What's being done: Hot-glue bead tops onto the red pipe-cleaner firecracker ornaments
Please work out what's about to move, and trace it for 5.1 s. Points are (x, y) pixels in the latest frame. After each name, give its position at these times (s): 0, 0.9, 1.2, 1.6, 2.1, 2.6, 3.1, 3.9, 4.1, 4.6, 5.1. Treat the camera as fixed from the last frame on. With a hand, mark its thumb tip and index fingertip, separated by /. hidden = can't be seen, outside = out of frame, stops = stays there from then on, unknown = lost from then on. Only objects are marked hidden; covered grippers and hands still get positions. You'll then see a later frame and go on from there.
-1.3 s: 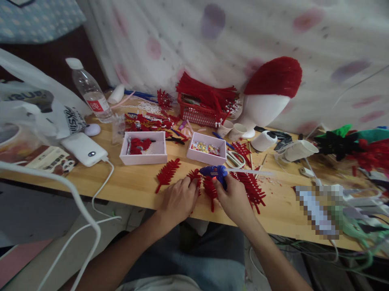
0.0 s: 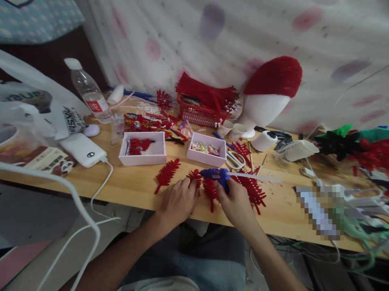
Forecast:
blue hot glue gun: (219, 175) (233, 175) (326, 197) (300, 191) (310, 200) (305, 199) stops
small pink round bead: hidden hidden hidden hidden hidden hidden (208, 193) (200, 200) (201, 192) (198, 190) (199, 189)
left hand: (198, 189)/(196, 183) (190, 190)/(195, 181) (190, 188)/(195, 179) (199, 180)/(199, 191) (203, 186)/(194, 186) (202, 187)/(194, 186) (206, 192)/(198, 192) (205, 198)/(201, 208) (202, 190)/(199, 200) (199, 189)/(197, 200) (199, 187)/(200, 201)
right hand: (216, 182)/(218, 189) (231, 183)/(229, 190) (309, 198)/(305, 199) (291, 192)/(287, 198) (295, 200)/(294, 206) (293, 202)/(300, 206) (222, 206)/(219, 202) (200, 201)/(199, 201) (200, 195)/(200, 194) (203, 193)/(196, 192) (204, 194)/(195, 193)

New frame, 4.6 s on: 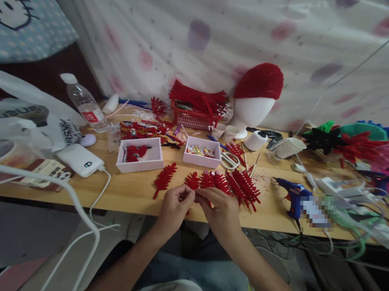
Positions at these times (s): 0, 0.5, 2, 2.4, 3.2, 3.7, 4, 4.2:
small pink round bead: (194, 192) (195, 190) (192, 172) stops
left hand: (195, 191)/(194, 202) (196, 188)/(197, 202) (198, 194)/(198, 188) (198, 195)/(198, 189) (198, 194)/(197, 190) (199, 193)/(199, 187) (187, 184)/(194, 180) (168, 185)/(174, 180)
right hand: (199, 194)/(192, 193) (200, 195)/(192, 195) (197, 173)/(193, 174) (203, 179)/(193, 172) (204, 183)/(196, 174) (215, 186)/(206, 177) (199, 204)/(196, 202) (185, 205)/(190, 212)

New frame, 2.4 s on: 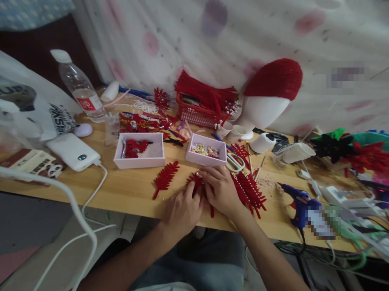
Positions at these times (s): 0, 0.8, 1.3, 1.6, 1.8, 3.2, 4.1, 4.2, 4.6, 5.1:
red pipe-cleaner firecracker ornament: (165, 177) (165, 177) (165, 177) (165, 177) (165, 177) (175, 179) (181, 189) stops
red pipe-cleaner firecracker ornament: (195, 183) (196, 183) (195, 185) (196, 190) (194, 190) (195, 187) stops
left hand: (201, 198)/(200, 191) (201, 197)/(200, 192) (202, 196)/(201, 189) (190, 187)/(198, 182) (170, 186)/(177, 182) (159, 179)/(165, 176) (163, 178)/(164, 180) (166, 179)/(166, 185) (156, 187)/(157, 192) (174, 212)/(176, 219)
right hand: (207, 181)/(197, 173) (207, 186)/(199, 175) (220, 190)/(212, 181) (202, 209)/(199, 207) (186, 208)/(191, 216) (172, 200)/(167, 199) unknown

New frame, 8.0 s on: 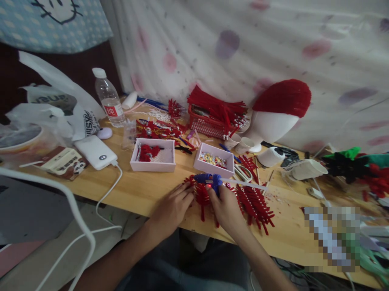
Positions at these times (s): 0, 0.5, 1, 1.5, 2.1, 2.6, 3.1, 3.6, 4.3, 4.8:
blue hot glue gun: (211, 180) (212, 182) (213, 181) (211, 178) (221, 184) (377, 235) (323, 218) (319, 223) (354, 234) (216, 185)
red pipe-cleaner firecracker ornament: (189, 184) (189, 185) (189, 184) (189, 184) (190, 185) (189, 188) (189, 194) (188, 196) (189, 193) (190, 187)
left hand: (190, 200)/(197, 195) (190, 201)/(197, 197) (190, 201)/(198, 197) (190, 201)/(197, 198) (189, 201)/(197, 195) (191, 201)/(195, 200) (193, 196)/(194, 197) (185, 195)/(186, 191) (188, 201)/(194, 199) (188, 202)/(198, 194)
right hand: (209, 186)/(212, 195) (209, 187)/(213, 198) (210, 187)/(213, 197) (209, 183)/(211, 193) (216, 187)/(219, 199) (334, 222)/(329, 224) (300, 212)/(295, 218) (293, 216)/(295, 224) (304, 219)/(300, 216) (213, 189)/(214, 196)

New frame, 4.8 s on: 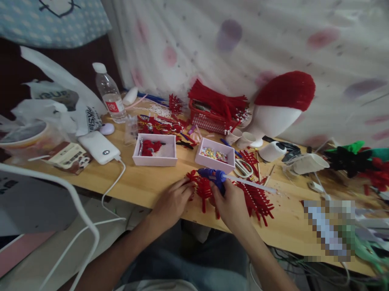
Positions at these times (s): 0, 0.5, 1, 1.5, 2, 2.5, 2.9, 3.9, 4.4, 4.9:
blue hot glue gun: (216, 176) (212, 175) (213, 176) (212, 177) (212, 180) (233, 180) (255, 187) (301, 204) stops
left hand: (189, 195)/(198, 188) (189, 195)/(197, 189) (189, 195)/(197, 189) (190, 195)/(198, 188) (190, 195)/(198, 189) (188, 195)/(196, 190) (189, 191)/(195, 190) (192, 193)/(190, 191) (201, 194)/(199, 196) (194, 188)/(194, 195)
right hand: (213, 182)/(214, 189) (210, 180)/(211, 186) (210, 181)/(211, 187) (210, 183)/(211, 189) (209, 184)/(211, 191) (228, 187)/(229, 194) unknown

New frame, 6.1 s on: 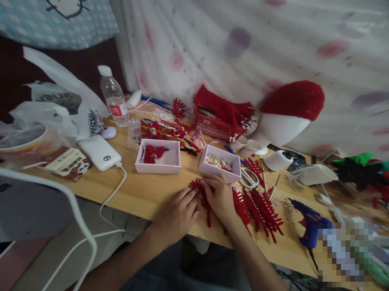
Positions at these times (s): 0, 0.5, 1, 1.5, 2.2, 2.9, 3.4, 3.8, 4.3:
red pipe-cleaner firecracker ornament: (194, 188) (196, 189) (195, 190) (196, 189) (192, 188) (191, 195) stops
left hand: (198, 210)/(201, 197) (200, 210)/(201, 196) (201, 211)/(202, 195) (201, 212)/(202, 197) (198, 206)/(201, 192) (208, 165)/(212, 163) (229, 160)/(229, 163) (229, 154)/(223, 157) unknown
right hand: (204, 181)/(198, 181) (208, 187)/(199, 180) (207, 189)/(198, 180) (205, 189)/(197, 183) (245, 206)/(241, 200) (254, 231)/(251, 227) (249, 229)/(250, 224) (241, 227)/(237, 218) (241, 223)/(245, 214)

